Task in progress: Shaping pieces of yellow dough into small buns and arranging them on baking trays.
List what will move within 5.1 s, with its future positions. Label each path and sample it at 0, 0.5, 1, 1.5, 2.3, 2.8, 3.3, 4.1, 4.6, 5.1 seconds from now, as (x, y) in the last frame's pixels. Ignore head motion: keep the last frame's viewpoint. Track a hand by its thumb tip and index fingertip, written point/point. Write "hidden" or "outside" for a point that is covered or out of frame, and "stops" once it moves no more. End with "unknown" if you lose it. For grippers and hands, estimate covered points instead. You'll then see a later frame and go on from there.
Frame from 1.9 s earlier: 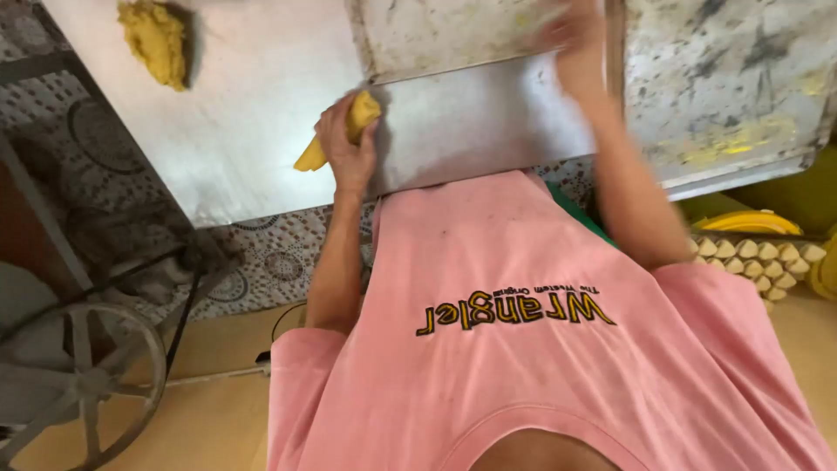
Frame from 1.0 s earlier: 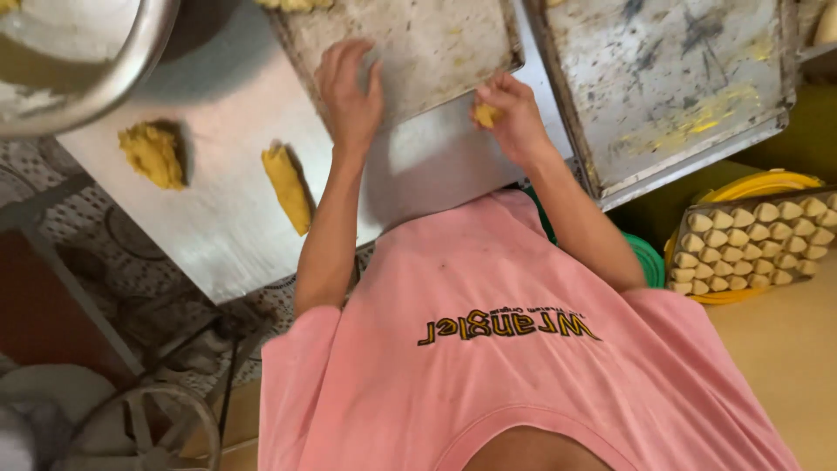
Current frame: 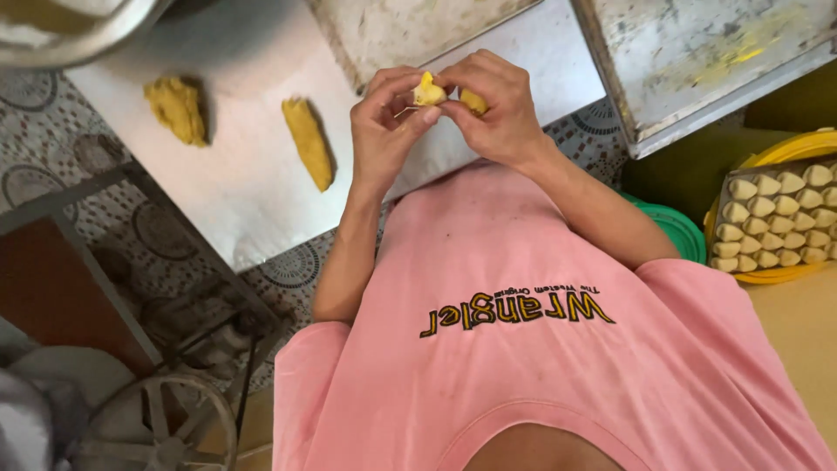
pale dough bun: (428, 92) (409, 150) (438, 128) (426, 122) (430, 97) (418, 109) (487, 172) (414, 136) stops
small yellow filling piece: (473, 99) (456, 146) (477, 111) (438, 136) (444, 113) (431, 126) hidden hidden hidden hidden
left hand: (432, 107)/(425, 80) (420, 158)/(409, 165) (433, 126)/(439, 129) (433, 142)/(429, 123) (420, 117)/(408, 93) (408, 93)/(423, 79) (523, 164)/(489, 108) (434, 149)/(368, 150) (358, 201)/(317, 202) (404, 163)/(372, 147)
right hand: (433, 95)/(437, 84) (417, 160)/(419, 139) (449, 136)/(445, 106) (446, 140)/(433, 83) (434, 108)/(438, 74) (429, 147)/(426, 102) (490, 160)/(496, 150) (448, 141)/(420, 99) (359, 172)/(352, 141) (367, 132)/(364, 123)

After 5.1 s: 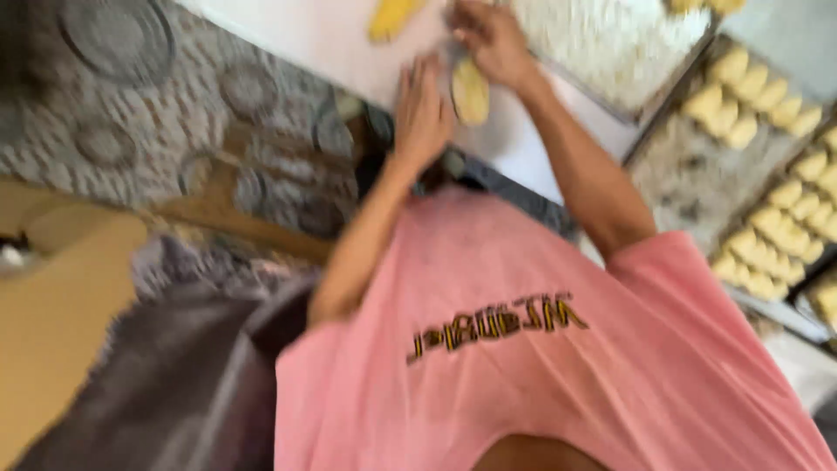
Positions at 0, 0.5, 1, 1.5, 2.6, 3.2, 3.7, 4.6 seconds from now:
yellow filling log: (392, 16) (392, 16) (392, 16) outside outside outside stops
pale dough bun: (469, 92) (460, 97) (469, 114) hidden hidden hidden hidden hidden
pale dough bun: hidden hidden hidden hidden hidden outside (535, 71) (570, 113)
small yellow filling piece: hidden hidden hidden hidden (536, 24) (631, 181) (576, 94) (560, 131)
left hand: (440, 97)/(438, 51) (428, 156)/(458, 121) outside outside outside outside (532, 62)/(528, 62) (557, 115)/(566, 107)
right hand: (451, 35)/(454, 24) (459, 56)/(477, 32) (474, 120)/(488, 103) unknown

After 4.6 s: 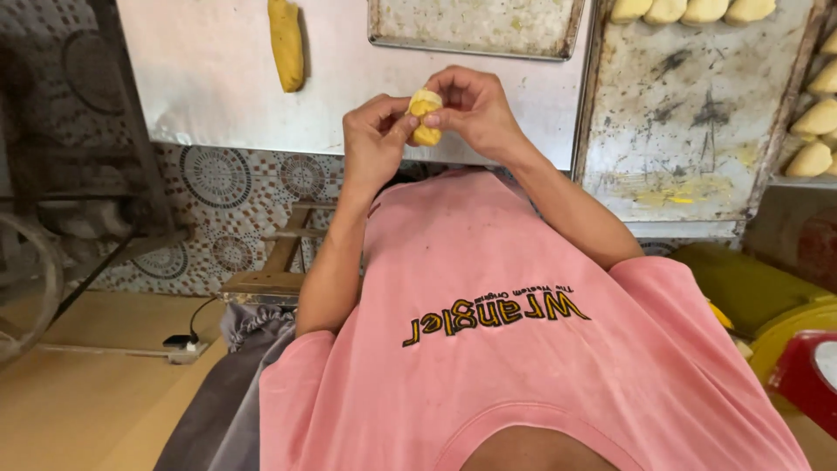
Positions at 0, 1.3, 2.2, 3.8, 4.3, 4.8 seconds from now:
yellow filling log: (286, 43) (286, 43) (286, 43) (293, 19) (287, 62) (317, 81)
pale dough bun: (425, 107) (381, 144) (365, 105) (378, 129) hidden hidden
left hand: (416, 114)/(420, 104) (378, 128)/(385, 109) (383, 136)/(344, 102) (309, 27)/(265, 8) (285, 25)/outside (324, 91)/(310, 62)
right hand: (422, 116)/(428, 94) (394, 143)/(394, 125) (375, 127)/(366, 94) (377, 138)/(383, 114) unknown

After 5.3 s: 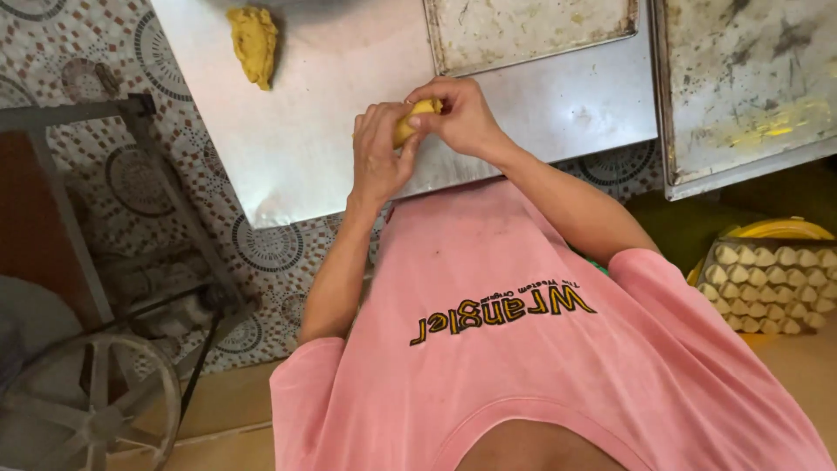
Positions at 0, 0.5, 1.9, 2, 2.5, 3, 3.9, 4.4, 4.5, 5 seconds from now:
yellow filling log: (412, 122) (371, 91) stops
pale dough bun: hidden hidden (513, 87) (482, 114) (439, 150) (509, 145) (513, 130) (534, 133) (522, 166) (460, 128)
small yellow filling piece: hidden hidden (561, 79) (529, 101) (477, 135) (518, 157) (505, 138) hidden hidden hidden
left hand: (420, 131)/(413, 111) (491, 34)/(518, 11) (518, 105)/(506, 71) (496, 126)/(484, 105) (437, 139)/(438, 151) (515, 150)/(507, 138) (538, 149)/(516, 91) (549, 143)/(536, 90) (563, 176)/(534, 100) (474, 140)/(420, 122)
right hand: (412, 120)/(411, 105) (547, 13)/outside (523, 87)/(521, 85) (493, 111)/(495, 113) (455, 152)/(461, 134) (516, 152)/(504, 129) (509, 136)/(512, 111) (536, 143)/(539, 110) (515, 159)/(519, 138) (505, 139)/(499, 87)

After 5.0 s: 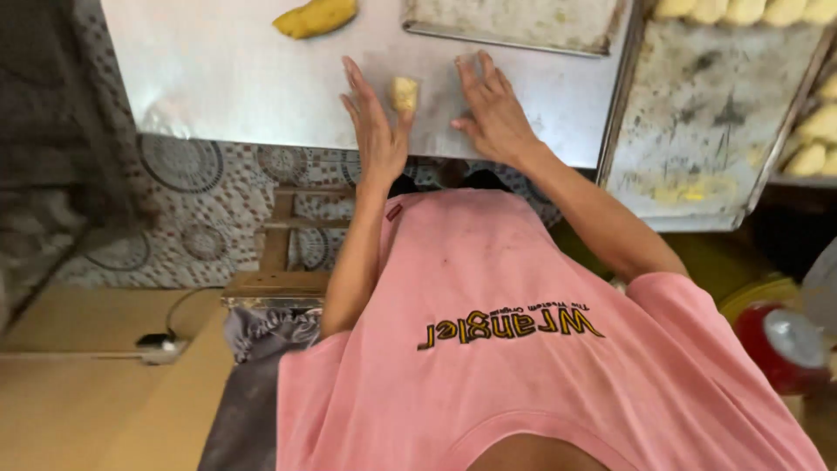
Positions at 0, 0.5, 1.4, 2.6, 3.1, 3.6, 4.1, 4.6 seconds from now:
yellow filling log: (315, 16) (315, 16) hidden (331, 24) (376, 77) (338, 7) stops
pale dough bun: (405, 94) (399, 98) (388, 104) (672, 37) stops
pale dough bun: hidden hidden hidden hidden hidden hidden (590, 13) (373, 91)
small yellow filling piece: hidden hidden hidden hidden hidden (563, 91) (623, 47) (433, 106)
left hand: (416, 112)/(364, 72) (332, 119)/(294, 72) (377, 164)/(396, 143) (354, 33)/outside (378, 83)/(375, 54) outside (586, 9)/outside (387, 93)/(374, 99)
right hand: (449, 122)/(456, 64) (341, 72)/(350, 32) (377, 78)/(385, 58) (642, 57)/(680, 32) (373, 77)/(375, 56) (566, 71)/(569, 89) (577, 37)/outside (388, 106)/(394, 98)

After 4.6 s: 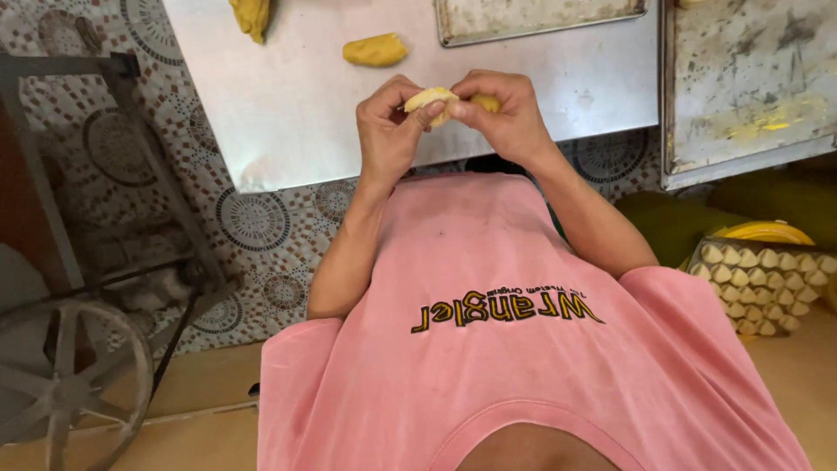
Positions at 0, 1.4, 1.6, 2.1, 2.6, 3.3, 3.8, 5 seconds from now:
pale dough bun: (430, 102) (472, 73) (502, 66) (526, 72) (521, 124) (458, 95) hidden (484, 124)
small yellow filling piece: (485, 102) (479, 81) (500, 69) (523, 73) hidden hidden hidden hidden
left hand: (444, 100)/(432, 109) (474, 86)/(471, 60) (500, 90)/(472, 37) (533, 51)/(542, 44) (555, 114)/(539, 57) (507, 131)/(457, 104) (382, 151)/(338, 129) (389, 69)/(366, 24)
right hand: (445, 112)/(447, 105) (471, 83)/(478, 54) (499, 72)/(507, 49) (527, 95)/(532, 63) (523, 115)/(526, 94) (473, 136)/(459, 92) (402, 125)/(417, 83) (486, 133)/(484, 112)

